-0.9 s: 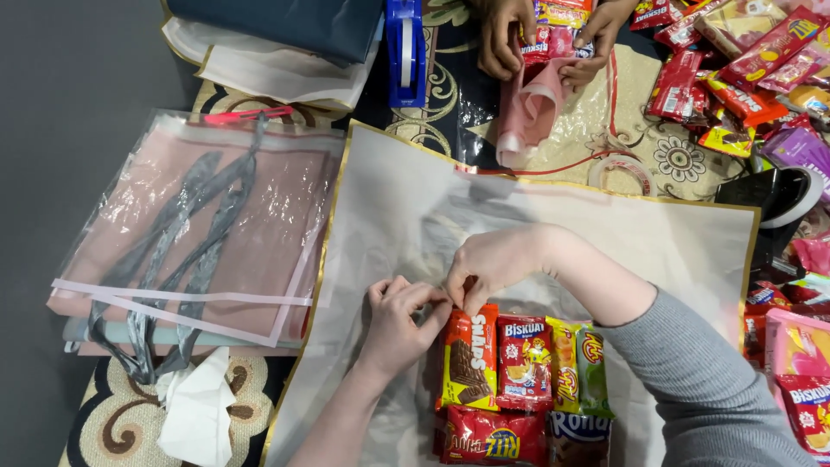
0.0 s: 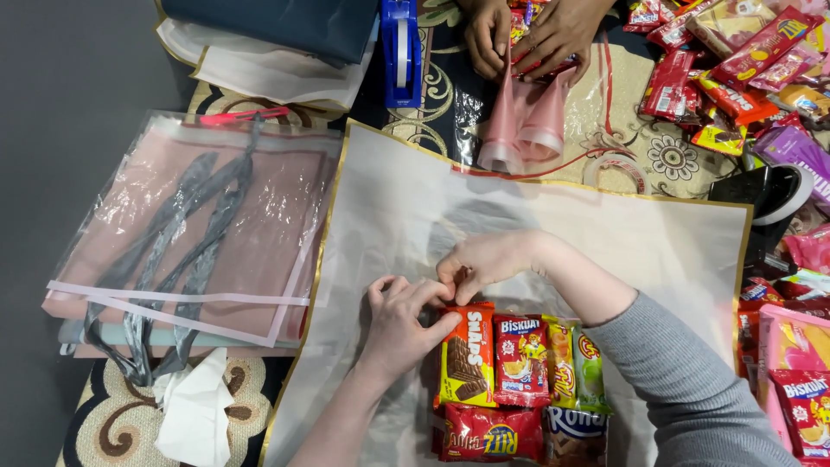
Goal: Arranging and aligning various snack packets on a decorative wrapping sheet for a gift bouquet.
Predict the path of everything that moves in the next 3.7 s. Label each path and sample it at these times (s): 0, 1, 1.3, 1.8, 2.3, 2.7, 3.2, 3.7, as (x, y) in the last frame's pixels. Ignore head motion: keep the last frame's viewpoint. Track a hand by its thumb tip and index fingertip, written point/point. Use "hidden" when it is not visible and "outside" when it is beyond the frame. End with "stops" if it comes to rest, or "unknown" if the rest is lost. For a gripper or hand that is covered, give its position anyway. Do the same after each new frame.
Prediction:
left hand: (458, 317)/(448, 303) (457, 306)/(458, 302) (461, 303)/(460, 301) (463, 311)/(458, 289) outside/(577, 437) outside/(574, 437) (463, 448)/(446, 409) (450, 451)/(429, 382)
right hand: (458, 306)/(453, 298) (559, 321)/(547, 310) (596, 372)/(595, 324) outside outside outside outside/(618, 445) outside/(614, 433)

